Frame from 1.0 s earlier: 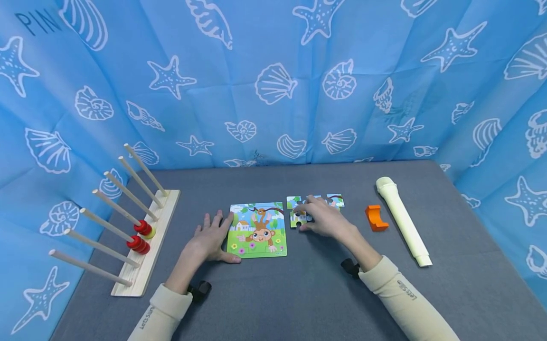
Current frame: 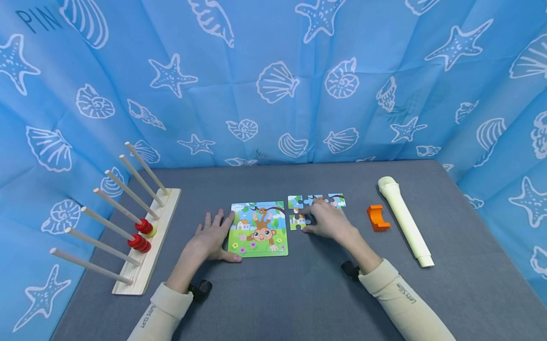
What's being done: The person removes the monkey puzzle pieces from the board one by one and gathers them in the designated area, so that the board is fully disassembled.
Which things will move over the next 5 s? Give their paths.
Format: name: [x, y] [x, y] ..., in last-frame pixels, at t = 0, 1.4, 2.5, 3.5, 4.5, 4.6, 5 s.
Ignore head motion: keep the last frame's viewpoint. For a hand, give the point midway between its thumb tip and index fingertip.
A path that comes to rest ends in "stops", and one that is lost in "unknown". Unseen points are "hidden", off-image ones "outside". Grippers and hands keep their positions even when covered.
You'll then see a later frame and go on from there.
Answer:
right hand: [306, 223] [271, 227] [256, 232] [256, 234] [257, 231] stops

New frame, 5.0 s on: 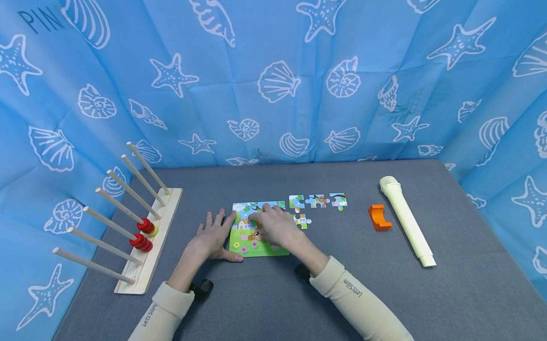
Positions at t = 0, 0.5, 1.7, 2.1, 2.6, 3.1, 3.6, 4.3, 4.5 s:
puzzle piece with monkey body: [257, 224] [258, 225] [264, 225] [276, 226] [305, 220] [323, 219] stops
right hand: [258, 228] [257, 226] [267, 223] [281, 220] [309, 219] [325, 219] [321, 221] stops

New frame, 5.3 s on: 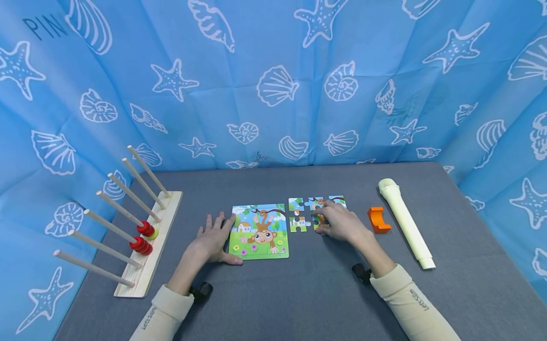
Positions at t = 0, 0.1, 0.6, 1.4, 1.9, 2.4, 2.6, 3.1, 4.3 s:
right hand: [319, 224] [319, 224] [318, 223] [305, 225] [289, 228] [278, 231] stops

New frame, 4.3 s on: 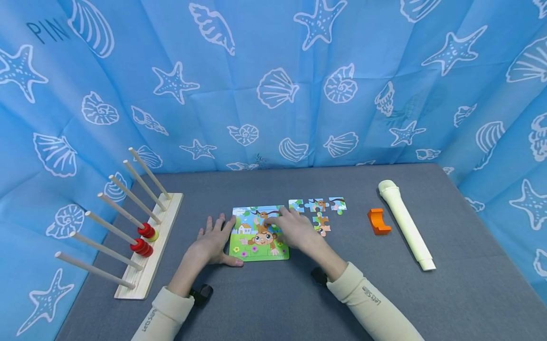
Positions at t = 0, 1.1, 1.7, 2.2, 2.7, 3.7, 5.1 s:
puzzle piece with leaves and monkey eye: [274, 228] [281, 226] [319, 222] [343, 224] stops
right hand: [275, 233] [283, 228] [320, 224] [344, 224] [341, 225] [337, 223] [267, 236]

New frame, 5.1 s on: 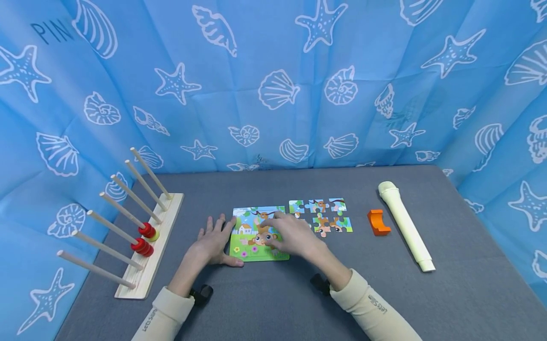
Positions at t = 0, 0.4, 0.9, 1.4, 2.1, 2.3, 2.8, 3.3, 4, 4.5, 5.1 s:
green corner puzzle piece with flowers: [240, 250] [240, 250] [240, 250] [240, 250] [240, 250] [240, 250] [240, 250] [240, 250] [248, 247] [278, 247] [301, 249]
right hand: [267, 236] [251, 247] [245, 255] [244, 254] [243, 254] [244, 254] [244, 251] [243, 250] [251, 247] [280, 248] [303, 249]

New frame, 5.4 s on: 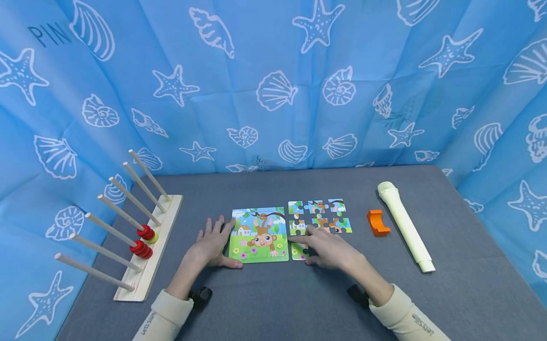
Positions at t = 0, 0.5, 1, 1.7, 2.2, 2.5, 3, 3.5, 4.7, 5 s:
right hand: [303, 251] [309, 254] [311, 254] [311, 254] [307, 250] [297, 251] [277, 253] [261, 255] stops

